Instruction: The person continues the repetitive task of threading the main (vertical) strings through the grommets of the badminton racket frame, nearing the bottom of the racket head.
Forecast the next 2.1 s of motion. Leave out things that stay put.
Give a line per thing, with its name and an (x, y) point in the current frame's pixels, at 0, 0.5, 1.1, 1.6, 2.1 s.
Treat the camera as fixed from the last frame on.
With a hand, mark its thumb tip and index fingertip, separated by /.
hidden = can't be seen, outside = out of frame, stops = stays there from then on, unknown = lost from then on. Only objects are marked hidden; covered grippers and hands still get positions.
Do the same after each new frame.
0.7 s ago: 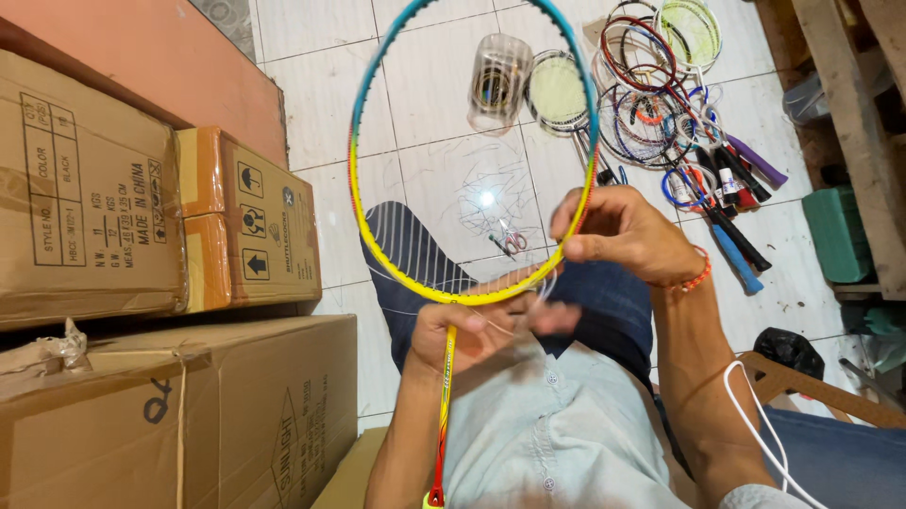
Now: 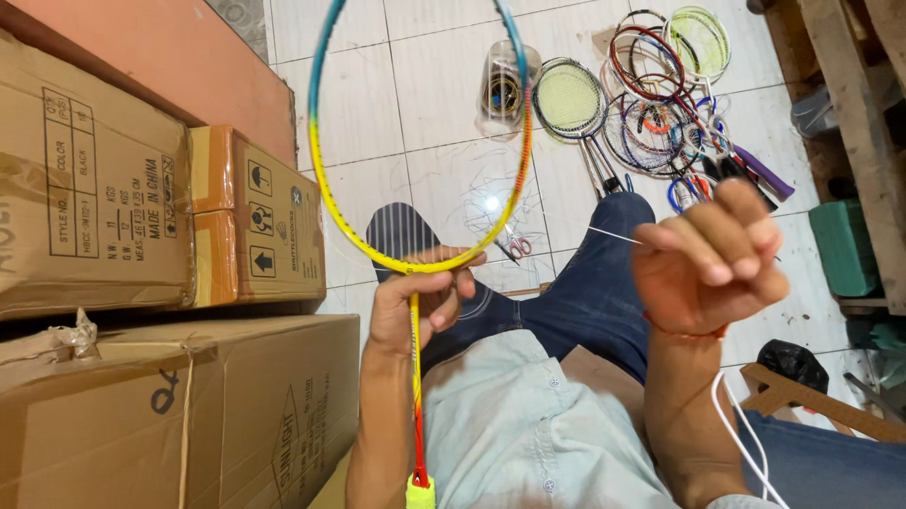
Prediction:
yellow and teal badminton racket: (418, 191) (305, 217) (281, 225) (304, 212) (382, 205)
white racket string: (609, 235) (427, 285) (416, 299) (440, 303) (457, 298)
left hand: (448, 279)/(480, 259) (385, 287)/(402, 261) (367, 293)/(388, 272) (390, 295)/(415, 275) (436, 284)/(462, 269)
right hand: (767, 275)/(763, 241) (603, 196)/(603, 207) (576, 192)/(586, 207) (526, 201)/(537, 235) (502, 198)/(498, 228)

